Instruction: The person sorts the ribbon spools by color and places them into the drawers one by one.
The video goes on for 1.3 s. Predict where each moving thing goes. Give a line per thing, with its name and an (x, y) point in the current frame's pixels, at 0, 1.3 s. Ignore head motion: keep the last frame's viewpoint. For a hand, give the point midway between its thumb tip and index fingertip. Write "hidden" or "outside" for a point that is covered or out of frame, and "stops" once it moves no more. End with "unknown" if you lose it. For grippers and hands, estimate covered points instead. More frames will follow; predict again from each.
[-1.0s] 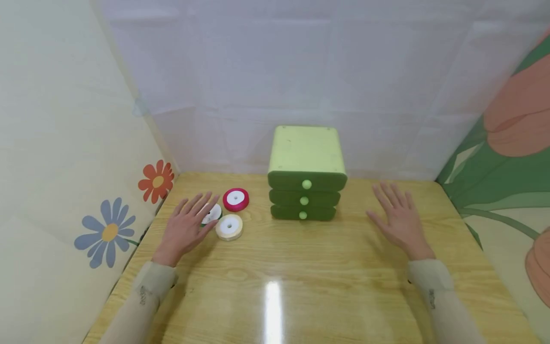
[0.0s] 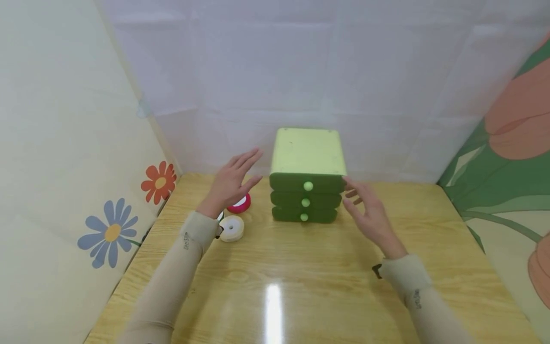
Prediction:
left hand: (252, 165) (278, 150)
right hand: (334, 189) (301, 185)

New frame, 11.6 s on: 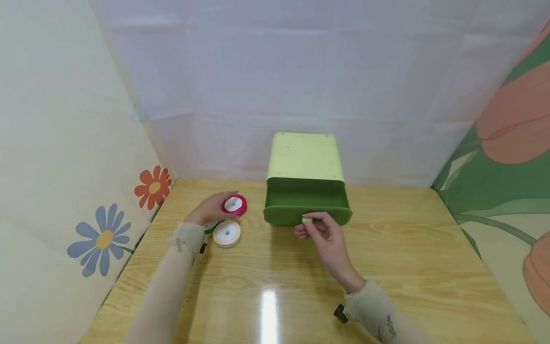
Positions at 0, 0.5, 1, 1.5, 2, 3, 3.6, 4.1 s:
red ribbon spool: (234, 204) (234, 205) (232, 204) (236, 196) (247, 187) (267, 189) (289, 200) (289, 200)
left hand: (229, 205) (227, 204) (226, 204) (231, 196) (243, 189) (260, 193) (266, 193) (266, 189)

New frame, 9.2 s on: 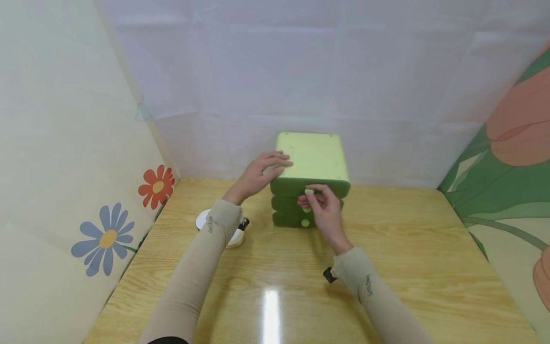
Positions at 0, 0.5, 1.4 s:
right hand: (297, 190) (296, 190) (306, 202)

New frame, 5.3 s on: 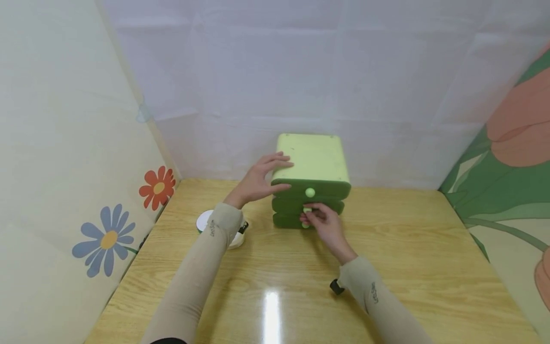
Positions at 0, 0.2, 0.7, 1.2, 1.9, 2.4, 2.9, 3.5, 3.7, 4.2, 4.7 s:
green drawer with round knob: (308, 207) (307, 208) (309, 209) (308, 212) (308, 215) (308, 217) (309, 222) (308, 227) (308, 229) (308, 231) (308, 234)
right hand: (295, 210) (296, 211) (296, 214) (296, 215) (296, 218) (296, 221) (296, 226) (296, 232) (296, 234) stops

